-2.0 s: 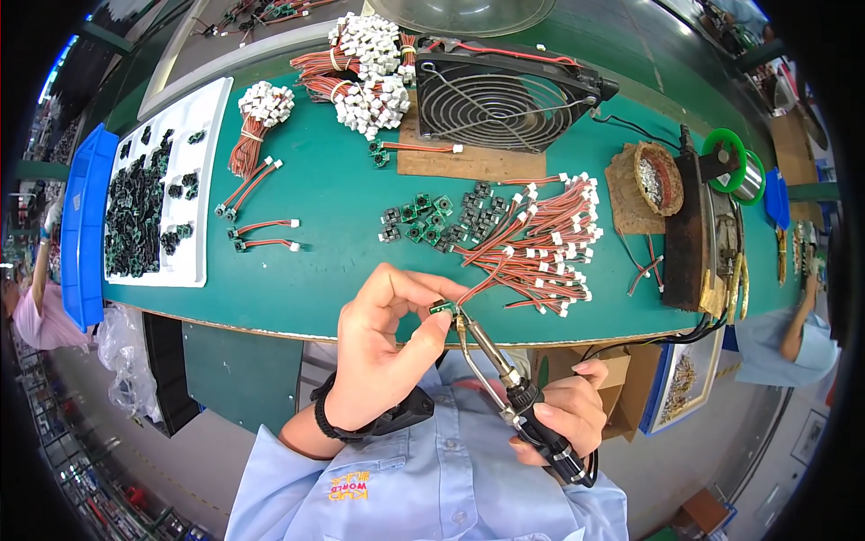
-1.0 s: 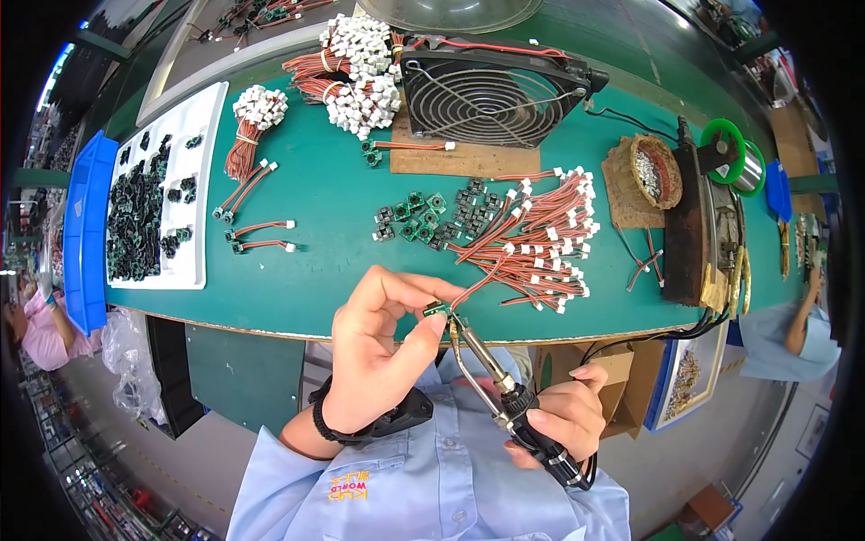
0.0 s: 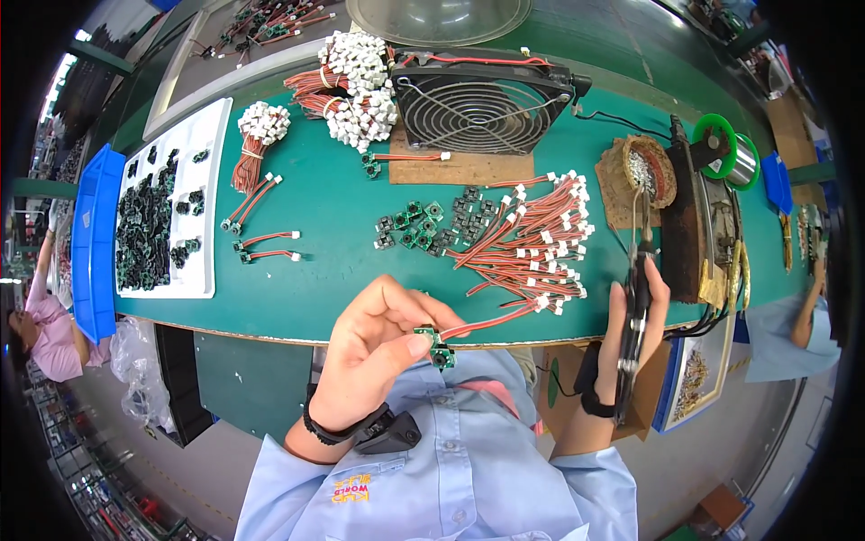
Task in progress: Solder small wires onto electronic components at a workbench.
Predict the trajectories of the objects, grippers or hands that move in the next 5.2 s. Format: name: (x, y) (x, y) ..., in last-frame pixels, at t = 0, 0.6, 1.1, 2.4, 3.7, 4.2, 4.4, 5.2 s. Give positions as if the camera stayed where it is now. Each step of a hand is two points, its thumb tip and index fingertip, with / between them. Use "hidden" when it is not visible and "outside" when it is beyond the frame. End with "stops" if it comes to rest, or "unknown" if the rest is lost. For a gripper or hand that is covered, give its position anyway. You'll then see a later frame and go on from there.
black soldering iron with solder feed tube: (638, 291) (568, 287) (534, 269) (717, 348) (586, 324) (548, 310) (574, 299) (535, 307)
pair of small green circuit boards: (435, 346) (384, 319) (370, 319) (463, 384) hidden hidden (468, 359) (455, 361)
red and black wire with white connector: (493, 321) (421, 279) (409, 277) (494, 361) (526, 350) (487, 348) (503, 328) (487, 354)
red and black wire with white connector: (516, 303) (516, 303) (488, 287) hidden (541, 375) (499, 373) (515, 370) (493, 393)
left hand: (426, 340)/(419, 321) (378, 320)/(366, 304) (362, 327)/(343, 301) (456, 379)/(466, 368) (497, 375)/(515, 359) (470, 377)/(482, 363) (466, 373)/(467, 345) (438, 354)/(463, 335)
right hand: (626, 286)/(648, 264) (533, 325)/(538, 313) (509, 304)/(510, 298) (721, 320)/(735, 329) (540, 377)/(579, 358) (503, 373)/(535, 345) (511, 377)/(559, 340) (470, 397)/(526, 368)

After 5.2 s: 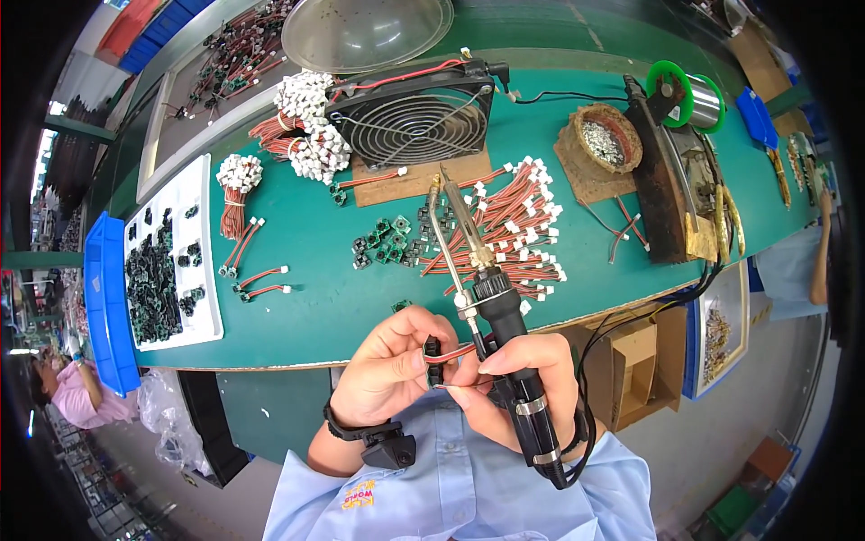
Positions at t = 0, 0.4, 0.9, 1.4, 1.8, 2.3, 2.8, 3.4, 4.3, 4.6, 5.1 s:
red and black wire with white connector: (462, 350) (461, 353) (462, 352) (463, 350) (463, 349) (464, 351) (469, 351) (467, 357) (467, 364) (468, 360) (466, 369)
red and black wire with white connector: (466, 385) (469, 384) (471, 384) (473, 379) (474, 379) (478, 377) (482, 377) (479, 382) stops
left hand: (415, 357)/(437, 336) (414, 355)/(437, 334) (419, 352)/(440, 333) (421, 349)/(442, 330) (421, 355)/(437, 331) (424, 356)/(437, 332) (431, 357)/(441, 331) (430, 362)/(447, 338) (431, 367)/(444, 341) (430, 366)/(444, 340) (432, 373)/(445, 350)
right hand: (453, 393)/(493, 357) (453, 391)/(488, 360) (457, 390)/(494, 359) (457, 385)/(493, 353) (459, 384)/(495, 348) (460, 384)/(495, 349) (463, 387)/(498, 349) stops

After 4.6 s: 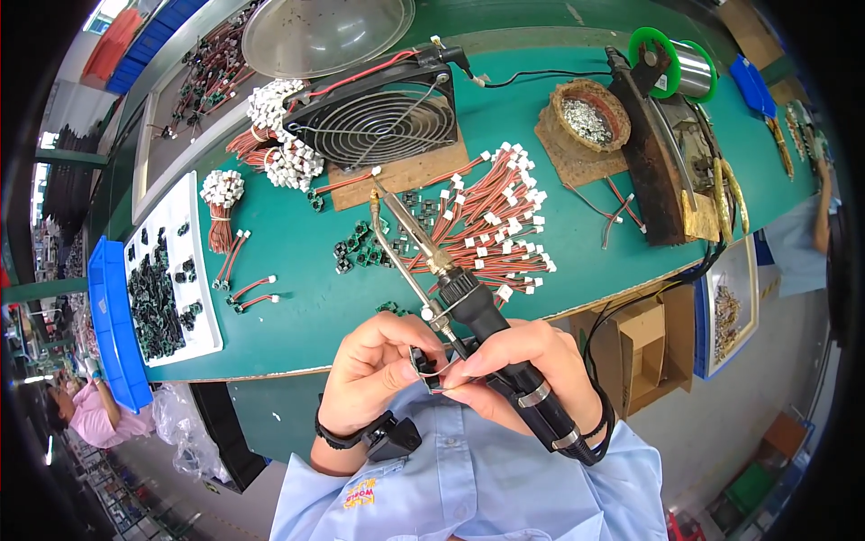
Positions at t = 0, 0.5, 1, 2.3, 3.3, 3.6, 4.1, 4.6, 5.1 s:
black soldering iron with solder feed tube: (465, 295) (461, 299) (500, 273) (504, 382) (503, 387) (506, 392) (630, 288) (553, 394) (522, 399)
pair of small green circuit boards: (424, 368) (429, 371) (433, 369) hidden (376, 311) (378, 314) (368, 322) (387, 323) (391, 329)
red and black wire with white connector: (450, 362) (449, 371) (469, 341) hidden (373, 275) (374, 275) (386, 289) (394, 289) (397, 294)
red and black wire with white connector: (454, 387) (456, 387) (467, 374) hidden (411, 277) (414, 277) (431, 303) (440, 302) (440, 310)
right hand: (453, 393)/(467, 363) (451, 395)/(470, 362) (470, 378)/(483, 330) (496, 423)/(504, 394) (493, 437)/(512, 394) (495, 442)/(514, 400) (611, 309)/(642, 279) (567, 441)/(587, 385) (520, 456)/(534, 408)

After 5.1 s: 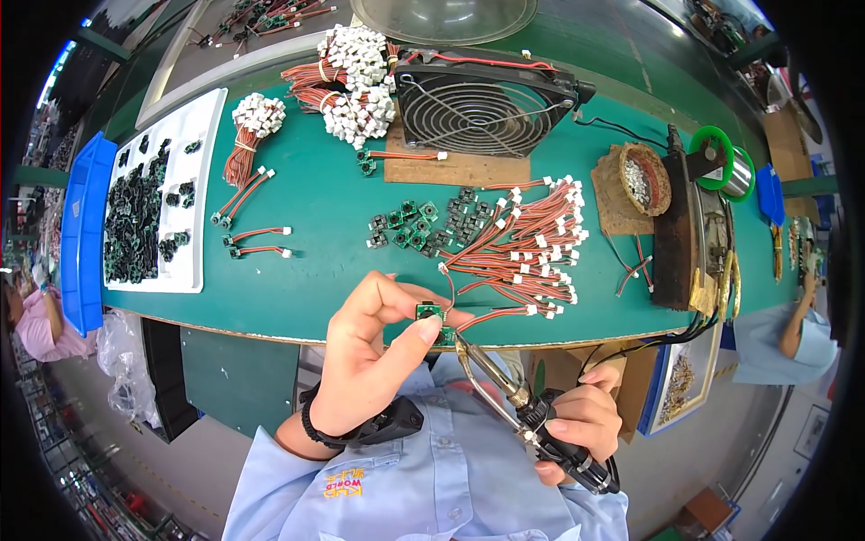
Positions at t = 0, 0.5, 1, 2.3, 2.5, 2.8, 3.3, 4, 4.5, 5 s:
black soldering iron with solder feed tube: (535, 414) (536, 415) (538, 415) (645, 314) (648, 323) (625, 331) (593, 333) (547, 296) (549, 302) (530, 340)
pair of small green circuit boards: (435, 322) (437, 320) (439, 323) (421, 343) (416, 350) (411, 372) (376, 327) (232, 241) stops
red and black wire with white connector: (451, 288) (452, 287) (453, 287) (466, 320) (466, 324) (454, 329) (408, 281) (247, 206) stops
red and black wire with white connector: (492, 315) (491, 313) (493, 313) (501, 361) (498, 370) (493, 372) (452, 331) (265, 241) stops
red and black wire with white connector: (518, 310) (518, 310) (518, 310) (518, 310) (518, 310) (518, 310) (518, 310) (515, 310) (515, 351) (490, 384)
left hand: (435, 323)/(414, 320) (437, 326)/(411, 319) (438, 331)/(414, 322) (412, 334)/(411, 333) (404, 340)/(407, 339) (415, 375)/(397, 350) (371, 334)/(366, 319) (412, 341)/(409, 316) (479, 361)/(495, 346) (463, 383)/(468, 376)
right hand: (523, 467)/(548, 424) (524, 467)/(548, 423) (525, 466)/(548, 421) (623, 313)/(651, 295) (619, 343)/(644, 319) (577, 391)/(620, 354) (537, 388)/(585, 365) (527, 327)/(528, 315) (511, 351)/(540, 340) (506, 392)/(505, 375)

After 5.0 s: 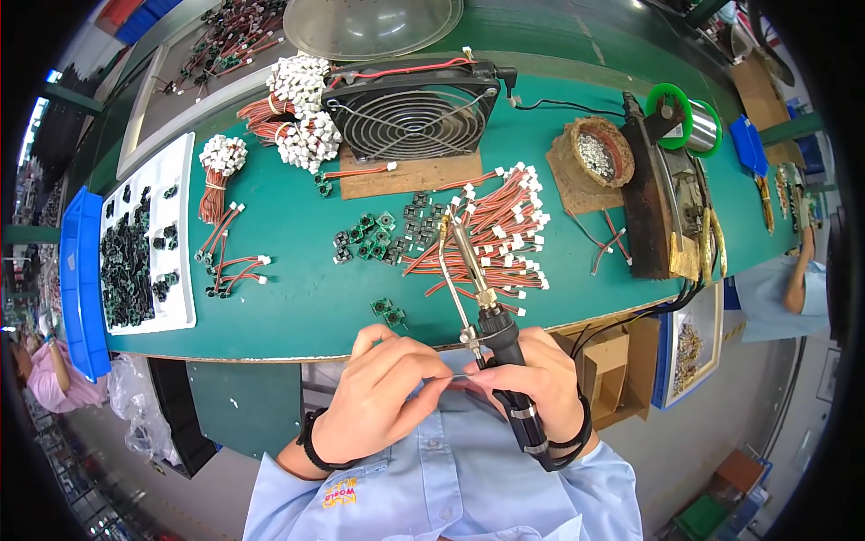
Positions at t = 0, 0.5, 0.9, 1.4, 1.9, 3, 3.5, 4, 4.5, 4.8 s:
black soldering iron with solder feed tube: (499, 331) (482, 331) (516, 309) (531, 282) (504, 295) (482, 308) (483, 304) (475, 297) stops
pair of small green circuit boards: (389, 312) (389, 312) (389, 312) (393, 323) (417, 373) hidden (418, 377) (418, 377) (423, 376) (426, 377)
red and black wire with white connector: (461, 379) (458, 380) (473, 380) (493, 343) (459, 381) (430, 384) (435, 382) (439, 379) (448, 378) (452, 377)
left hand: (441, 382)/(441, 373) (437, 380)/(441, 373) (411, 365)/(404, 352) (396, 336)/(380, 319) (402, 373)/(423, 349) unknown
right hand: (485, 386)/(475, 369) (473, 390)/(465, 364) (473, 365)/(504, 357) (484, 351)/(526, 325) (454, 380)/(501, 354) (431, 385)/(472, 377) (431, 384)/(476, 374) (434, 381)/(474, 361) (438, 381)/(482, 359) (442, 380)/(484, 356)

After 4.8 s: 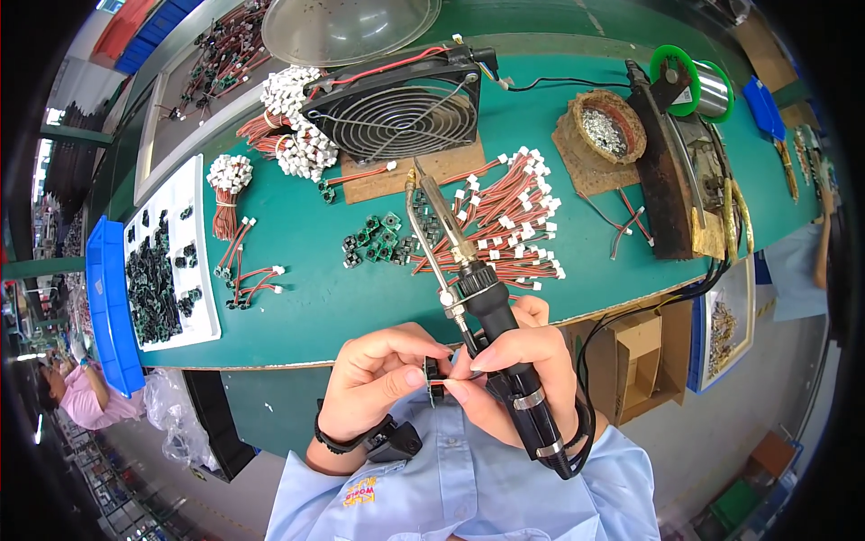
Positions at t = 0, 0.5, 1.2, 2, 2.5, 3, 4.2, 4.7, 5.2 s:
black soldering iron with solder feed tube: (482, 293) (476, 294) (563, 348) (535, 378) (519, 393) (516, 396) (601, 357) (522, 273) (571, 277)
pair of small green circuit boards: (432, 379) (436, 381) (408, 334) (400, 324) (402, 324) (399, 325) (386, 331) (355, 352) (356, 343)
red and black wire with white connector: (450, 381) (453, 385) (452, 302) (444, 292) (445, 292) (443, 293) (435, 293) (414, 317) (400, 303)
red and black wire with white connector: hidden hidden (507, 296) (507, 296) (507, 296) (507, 296) (507, 296) (513, 329) (519, 366)
left hand: (413, 378)/(437, 352) (421, 383)/(434, 357) (408, 337)/(393, 327) (408, 329)/(392, 321) (411, 329)/(395, 322) (408, 332)/(392, 324) (387, 332)/(372, 324) (346, 346)/(347, 334) (366, 350)/(350, 338)
right hand: (451, 381)/(487, 358) (458, 381)/(487, 360) (521, 423)/(571, 365) unknown

